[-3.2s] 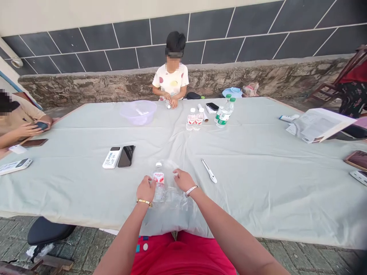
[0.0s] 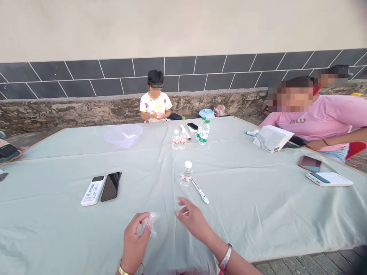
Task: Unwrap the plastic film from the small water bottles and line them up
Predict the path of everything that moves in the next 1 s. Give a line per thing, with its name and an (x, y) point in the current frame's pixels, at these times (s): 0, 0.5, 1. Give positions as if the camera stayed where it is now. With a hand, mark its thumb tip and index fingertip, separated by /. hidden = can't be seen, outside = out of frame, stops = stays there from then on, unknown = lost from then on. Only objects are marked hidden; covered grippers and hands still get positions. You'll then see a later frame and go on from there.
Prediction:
small clear water bottle with red label: (186, 174) (171, 157) (169, 143)
clear plastic film: (150, 222) (147, 206) (138, 186)
left hand: (150, 222)/(150, 218) (146, 202)/(146, 206) (138, 183)/(137, 185)
right hand: (175, 211)/(176, 199) (167, 164)/(173, 160) (167, 151)/(174, 148)

